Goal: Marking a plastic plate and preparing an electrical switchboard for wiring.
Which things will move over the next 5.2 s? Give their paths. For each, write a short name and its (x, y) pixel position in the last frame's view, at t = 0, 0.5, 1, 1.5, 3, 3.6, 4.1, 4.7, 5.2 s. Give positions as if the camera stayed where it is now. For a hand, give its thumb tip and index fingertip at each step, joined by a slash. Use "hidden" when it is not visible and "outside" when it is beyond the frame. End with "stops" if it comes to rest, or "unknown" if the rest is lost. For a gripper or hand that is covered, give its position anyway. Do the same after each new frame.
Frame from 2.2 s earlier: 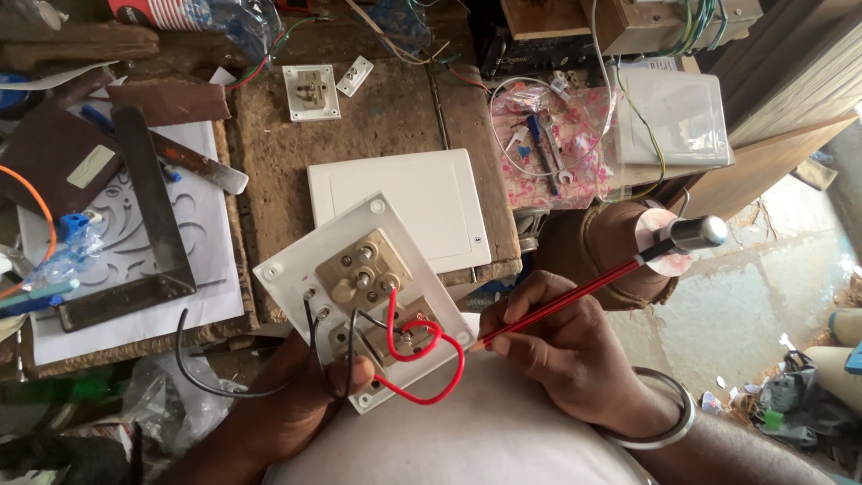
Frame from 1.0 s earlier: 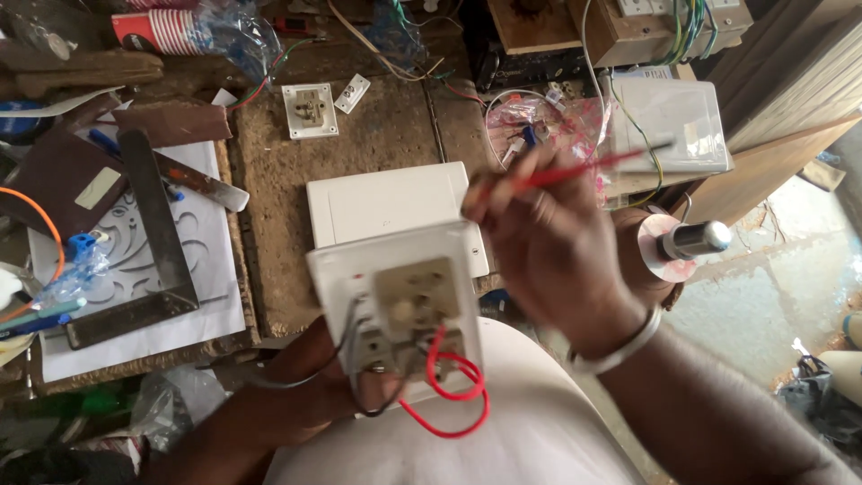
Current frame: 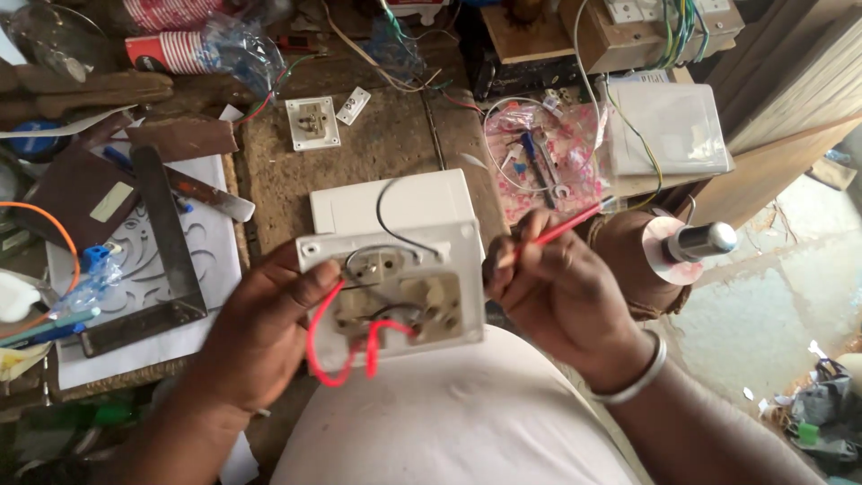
white switch plate with red and black wires: (392, 292) (379, 331) (392, 334) (399, 343) (408, 335) stops
red pencil with black end: (555, 232) (559, 253) (556, 259) (599, 178) (576, 228) (563, 246) (545, 218) (541, 201) (548, 209)
left hand: (328, 270)/(361, 244) (353, 260)/(387, 249) (370, 248)/(415, 242) (382, 270)/(433, 247) (391, 266)/(434, 235) (402, 269)/(449, 238) (378, 228)/(435, 251) (332, 210)/(446, 247) (337, 212)/(441, 244)
right hand: (541, 249)/(535, 241) (523, 282)/(524, 273) (506, 295)/(513, 275) (560, 200)/(562, 194) (525, 269)/(532, 256) (497, 292)/(508, 272) (472, 258)/(487, 239) (448, 235)/(466, 220) (447, 240)/(465, 224)

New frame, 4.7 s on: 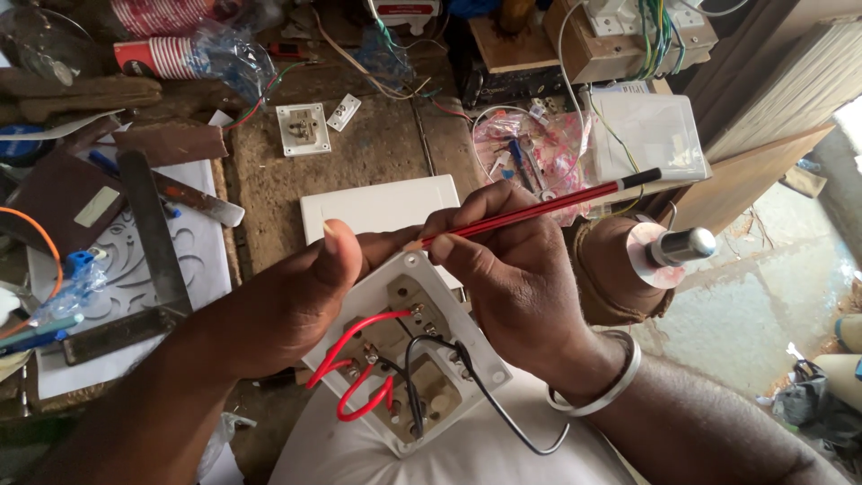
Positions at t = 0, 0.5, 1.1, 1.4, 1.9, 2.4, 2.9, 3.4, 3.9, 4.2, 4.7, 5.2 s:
red pencil with black end: (533, 212) (541, 219) (548, 225) (547, 222) (545, 221) (545, 223) (543, 247) (556, 270) (577, 298) (598, 317) (609, 323) (608, 322)
left hand: (331, 221)/(440, 256) (336, 223)/(436, 253) (341, 233)/(429, 244) (341, 239)/(440, 255) (345, 241)/(426, 251) (346, 245)/(422, 258) (342, 240)/(419, 253) (337, 250)/(423, 259) (330, 252)/(407, 254) (329, 243)/(411, 257) stops
right hand: (443, 244)/(460, 230) (442, 250)/(459, 234) (446, 254)/(465, 236) (447, 253)/(465, 236) (448, 253)/(464, 232) (448, 253)/(464, 233) (468, 286)/(484, 267) (486, 309)/(501, 291) (510, 347)/(525, 328) (526, 367)/(539, 347) (537, 373)/(546, 357) (534, 373)/(547, 357)

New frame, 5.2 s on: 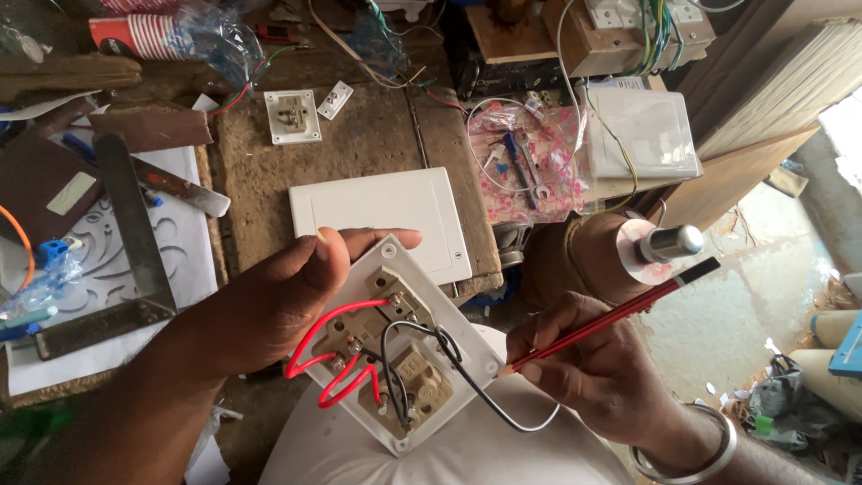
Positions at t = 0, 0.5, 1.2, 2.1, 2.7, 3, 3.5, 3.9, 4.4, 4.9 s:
white switch plate with red and black wires: (396, 346) (394, 344) (394, 345) (396, 342) (394, 343) (394, 343) (398, 345) (396, 350) (393, 356) (316, 313)
red pencil with black end: (607, 319) (608, 319) (607, 316) (603, 311) (601, 311) (601, 311) (585, 298) (548, 258) (538, 251) (570, 243)
left hand: (334, 231)/(407, 247) (325, 238)/(401, 246) (329, 237)/(402, 249) (329, 231)/(404, 245) (330, 236)/(405, 248) (332, 239)/(405, 248) (333, 246)/(400, 248) (328, 260)/(373, 276) (320, 267)/(370, 282) (235, 258)/(270, 264)
right hand: (532, 369)/(545, 353) (533, 368)/(546, 352) (530, 368)/(542, 350) (532, 364)/(541, 349) (528, 366)/(539, 349) (527, 364)/(538, 347) (518, 351)/(532, 328) (479, 306)/(492, 284) (480, 296)/(488, 274) (512, 255)/(516, 246)

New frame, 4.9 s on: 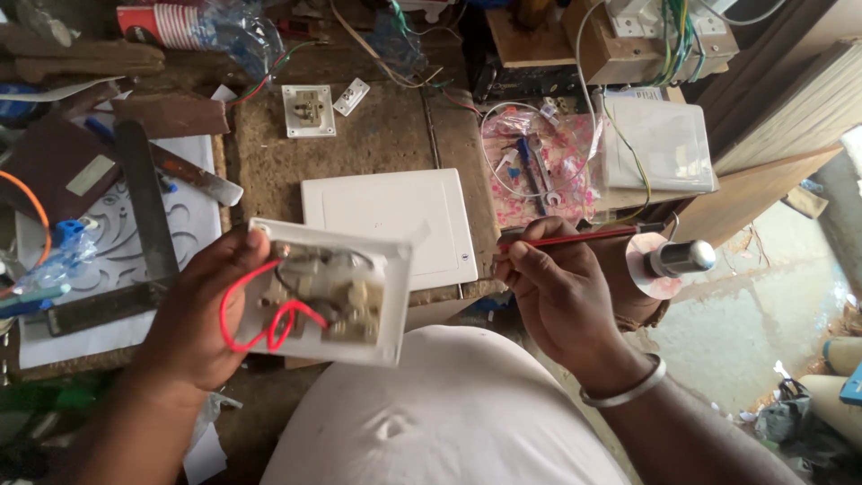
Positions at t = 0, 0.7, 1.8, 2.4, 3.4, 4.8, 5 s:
white switch plate with red and black wires: (325, 294) (307, 277) (345, 294) (225, 253) (346, 179) (431, 166) (433, 166)
red pencil with black end: (582, 237) (491, 240) (461, 219) (460, 193) (500, 276) (498, 170) (498, 169)
large blank white plastic switchboard: (388, 232) (387, 229) (380, 228) (388, 230) (425, 222) stops
left hand: (249, 233)/(282, 243) (224, 252)/(256, 259) (296, 272)/(339, 264) (220, 275)/(226, 231) (342, 207)/(350, 173) (416, 184)/(418, 150) (381, 191)/(378, 184)
right hand: (523, 247)/(527, 239) (456, 233)/(457, 209) (403, 220)/(383, 225) (440, 223)/(429, 157) (471, 285)/(487, 258) (469, 154)/(463, 137) (467, 152)/(462, 136)

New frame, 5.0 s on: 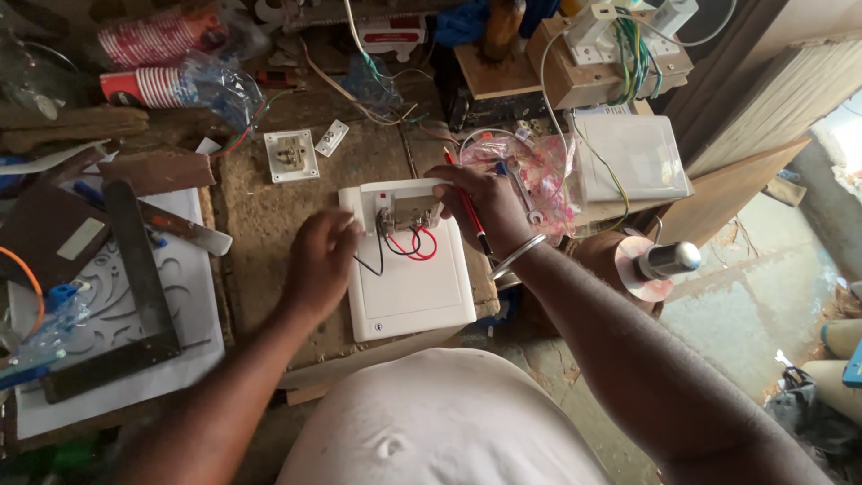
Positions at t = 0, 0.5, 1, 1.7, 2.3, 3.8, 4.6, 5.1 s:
red pencil with black end: (467, 203) (466, 204) (469, 205) (466, 203) (468, 207) (511, 220) (493, 222) (490, 221)
left hand: (358, 233)/(355, 226) (415, 306)/(399, 262) (428, 306)/(406, 260) (434, 302)/(404, 241) (427, 294)/(402, 246) stops
right hand: (437, 190)/(431, 175) (439, 189)/(432, 174) (439, 188)/(433, 175) (438, 191)/(431, 176) (437, 192)/(431, 178) (495, 230)/(518, 196) (486, 221)/(487, 223) (481, 219)/(480, 223)

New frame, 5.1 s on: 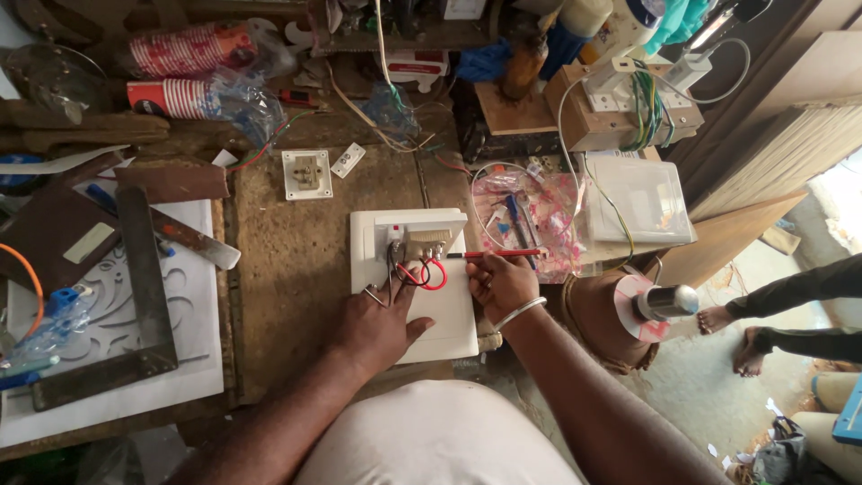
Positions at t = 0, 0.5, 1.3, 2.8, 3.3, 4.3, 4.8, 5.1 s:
white switch plate with red and black wires: (416, 238) (416, 237) (420, 235) (430, 228) stops
red pencil with black end: (498, 253) (495, 248) (498, 248) (328, 260) (328, 262) (328, 260) (301, 221) (445, 122)
left hand: (429, 322)/(409, 274) (427, 321)/(408, 275) (430, 320)/(409, 272) (442, 309)/(415, 266) stops
right hand: (489, 252)/(488, 255) (484, 249)/(482, 251) (485, 249)/(482, 252) (343, 257)/(318, 266) (343, 258)/(315, 264) (343, 253)/(322, 271) (310, 215)/(295, 222) (445, 142)/(436, 114)

